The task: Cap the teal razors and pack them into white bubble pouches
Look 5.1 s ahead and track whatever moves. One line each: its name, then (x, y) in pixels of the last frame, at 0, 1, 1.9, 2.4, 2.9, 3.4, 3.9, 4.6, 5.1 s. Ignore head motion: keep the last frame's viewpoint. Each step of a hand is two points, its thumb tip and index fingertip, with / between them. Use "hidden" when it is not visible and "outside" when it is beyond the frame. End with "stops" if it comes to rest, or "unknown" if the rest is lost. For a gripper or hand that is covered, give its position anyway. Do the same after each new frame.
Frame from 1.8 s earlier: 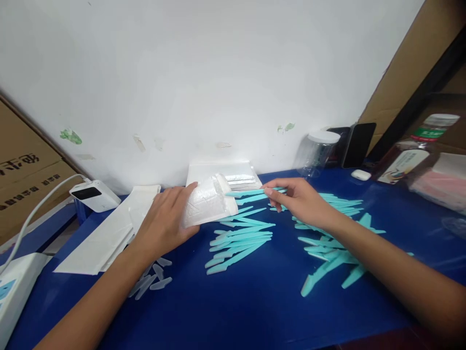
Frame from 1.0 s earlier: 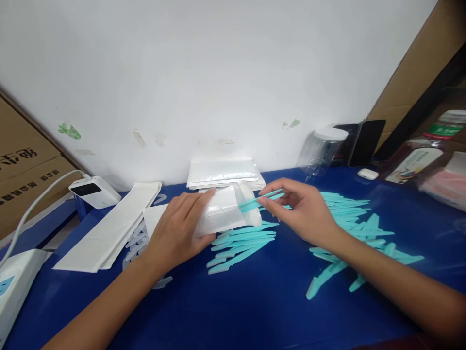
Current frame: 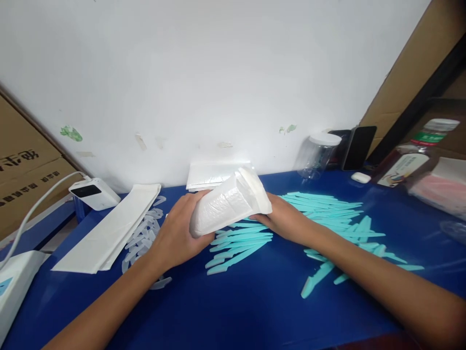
white bubble pouch: (228, 203) (205, 191) (213, 199) (217, 204) (216, 198) (225, 201) (218, 191) (208, 179) (201, 186)
pair of teal razors: (235, 215) (235, 215) (256, 194) (276, 166) (269, 191) (258, 203) hidden hidden hidden
pair of teal razors: hidden hidden hidden hidden hidden hidden (249, 222) (247, 224) (262, 184)
left hand: (209, 225)/(210, 191) (188, 208)/(190, 177) unknown
right hand: (250, 215)/(248, 217) (245, 215)/(246, 216) (265, 197)/(262, 197) (294, 177)/(288, 174) (280, 193)/(273, 191) (267, 208)/(259, 196) (255, 231)/(255, 224) (259, 220)/(266, 225) (278, 185)/(274, 188)

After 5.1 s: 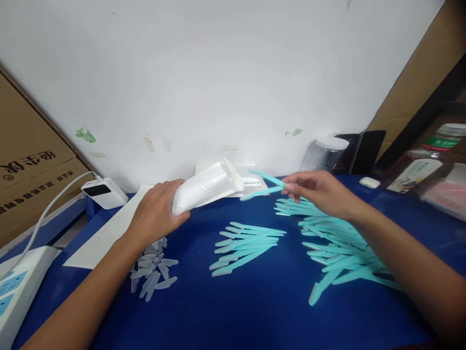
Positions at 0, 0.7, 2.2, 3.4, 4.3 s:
white bubble pouch: (207, 187) (218, 193) (220, 184) (222, 190) (170, 162)
pair of teal razors: hidden hidden (250, 232) (267, 179) hidden
left hand: (187, 208)/(186, 183) (197, 215)/(198, 188) (220, 218)/(208, 193) (198, 216)/(199, 185) (199, 197)/(181, 185)
right hand: (285, 187)/(281, 190) (275, 191)/(272, 195) (259, 234)/(264, 233) (283, 183)/(278, 188) (272, 205)/(262, 203)

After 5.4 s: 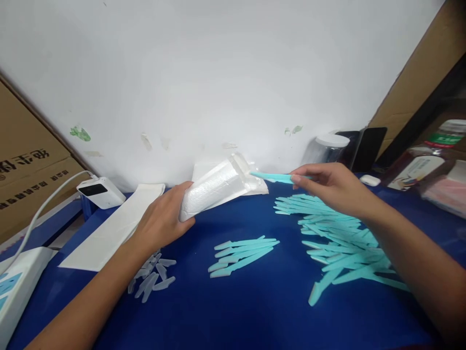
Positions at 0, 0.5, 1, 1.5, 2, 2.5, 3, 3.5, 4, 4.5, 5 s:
white bubble pouch: (218, 187) (235, 202) (160, 145) (213, 180) (219, 186) (224, 191) (240, 209) (238, 206) (241, 218) (176, 171) (211, 190)
pair of teal razors: (275, 178) (277, 193) hidden hidden hidden hidden hidden hidden hidden hidden hidden
pair of teal razors: (242, 245) (242, 245) (242, 245) (243, 248) (270, 185) (278, 171) (277, 195) (274, 191) hidden hidden hidden
left hand: (192, 214)/(192, 184) (206, 225)/(214, 194) (198, 199)/(175, 183) (217, 218)/(203, 191) (194, 216)/(197, 184) (197, 219)/(201, 185) (212, 227)/(219, 196) (211, 228)/(216, 197) (216, 230)/(225, 205) (201, 203)/(172, 178) (215, 215)/(201, 192)
right hand: (290, 179)/(289, 185) (276, 194)/(268, 191) (282, 194)/(273, 192) (256, 246)/(262, 247) (284, 183)/(283, 189) (293, 169)/(290, 174) (275, 196)/(266, 195) (275, 194)/(265, 193) (273, 208)/(263, 211) (277, 209)/(265, 206) (257, 255)/(264, 254)

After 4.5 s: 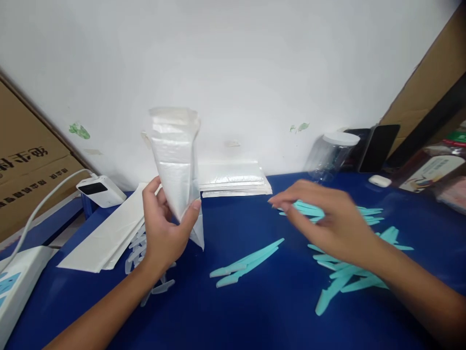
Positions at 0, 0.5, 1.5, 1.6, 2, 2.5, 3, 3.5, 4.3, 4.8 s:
white bubble pouch: (176, 170) (213, 190) (214, 179) (219, 185) (228, 194) (237, 214) (178, 172) (252, 188) (230, 191) (233, 192)
pair of teal razors: (247, 262) (246, 265) (266, 212) (280, 179) (284, 173) (285, 208) hidden hidden hidden hidden
left hand: (202, 204)/(172, 178) (217, 216)/(203, 192) (210, 218)/(197, 184) (205, 218)/(200, 183) (204, 221)/(210, 188) (212, 228)/(223, 200) (211, 205)/(183, 187) (233, 234)/(221, 215) (250, 242)/(250, 224) (247, 231)/(245, 208)
right hand: (283, 211)/(270, 209) (261, 258)/(268, 258) (281, 222)/(287, 224) (292, 200)/(294, 203) (296, 181)/(293, 180) (278, 211)/(257, 196) (282, 205)/(271, 198) (249, 234)/(244, 234) (249, 227)/(249, 224) (253, 221)/(250, 191)

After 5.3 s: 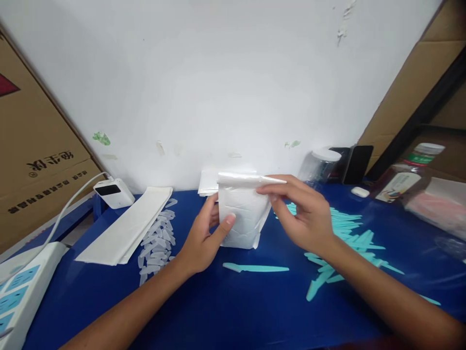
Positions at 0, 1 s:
white bubble pouch: (244, 208) (250, 199)
left hand: (234, 217)/(235, 205) (237, 230)/(237, 219)
right hand: (272, 197)/(257, 197) (293, 129)/(247, 174)

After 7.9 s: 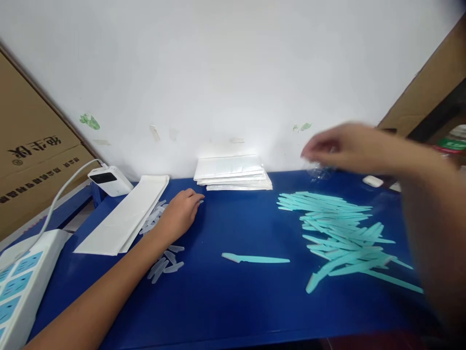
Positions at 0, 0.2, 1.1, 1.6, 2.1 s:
pair of teal razors: hidden hidden (280, 192) (256, 197) (253, 201)
left hand: (198, 202)/(206, 200) (198, 205)/(207, 201) (227, 207)/(225, 205) (225, 205)/(223, 202) (228, 209)/(226, 204)
right hand: (318, 137)/(311, 151) (301, 201)/(304, 202) (281, 194)/(285, 197) (262, 200)/(265, 202) (259, 201)/(260, 203)

